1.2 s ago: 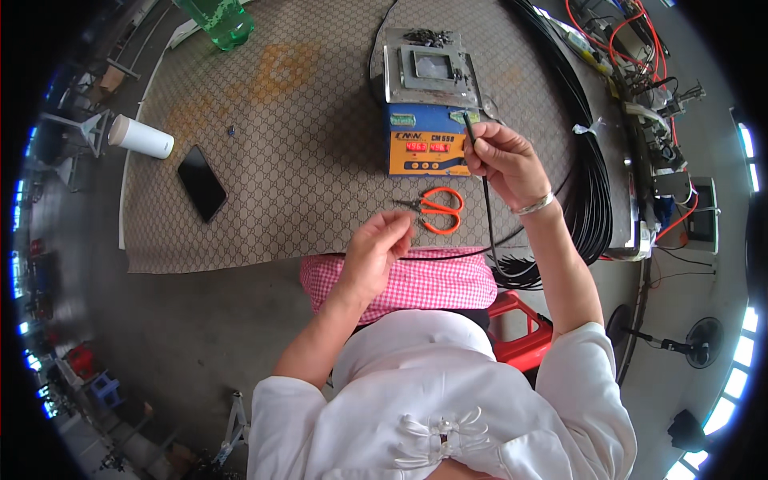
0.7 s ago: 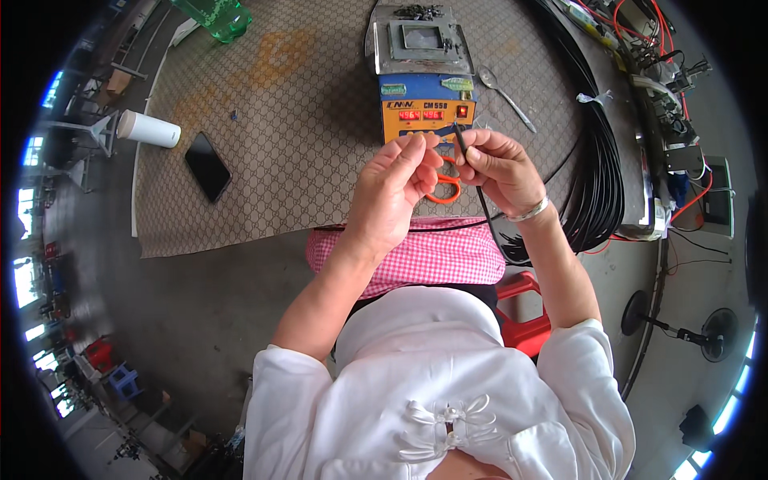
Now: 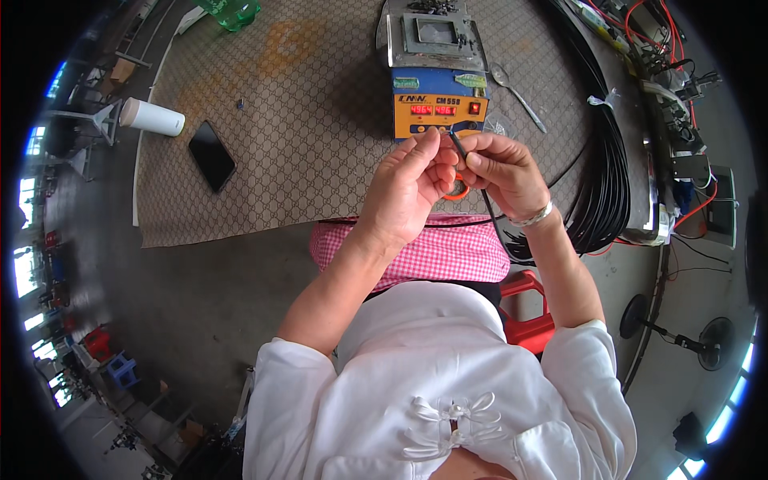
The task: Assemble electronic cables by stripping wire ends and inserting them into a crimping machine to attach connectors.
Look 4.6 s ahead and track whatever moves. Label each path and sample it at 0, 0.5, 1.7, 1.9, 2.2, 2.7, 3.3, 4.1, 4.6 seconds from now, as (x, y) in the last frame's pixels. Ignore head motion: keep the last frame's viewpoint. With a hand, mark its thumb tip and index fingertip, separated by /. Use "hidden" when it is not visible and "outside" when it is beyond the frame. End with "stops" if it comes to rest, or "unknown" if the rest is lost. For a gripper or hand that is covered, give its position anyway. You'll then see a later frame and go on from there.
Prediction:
single black cable: (487, 204) (501, 190) (537, 143) (537, 143) (533, 148) (504, 197) (513, 247) (505, 276) (508, 278)
left hand: (427, 129)/(448, 141) (415, 120)/(436, 125) (403, 143)/(421, 145) (403, 143)/(421, 146) (408, 144)/(422, 146) (446, 151)/(459, 149) (456, 185)/(471, 177) (466, 198)/(476, 188) (473, 213)/(480, 204)
right hand: (473, 155)/(461, 144) (478, 140)/(467, 125) (472, 41)/(464, 38) (473, 41)/(465, 37) (479, 55)/(472, 48) (504, 131)/(492, 117) (494, 193)/(491, 184) (494, 226)/(486, 219) (497, 244)/(491, 237)

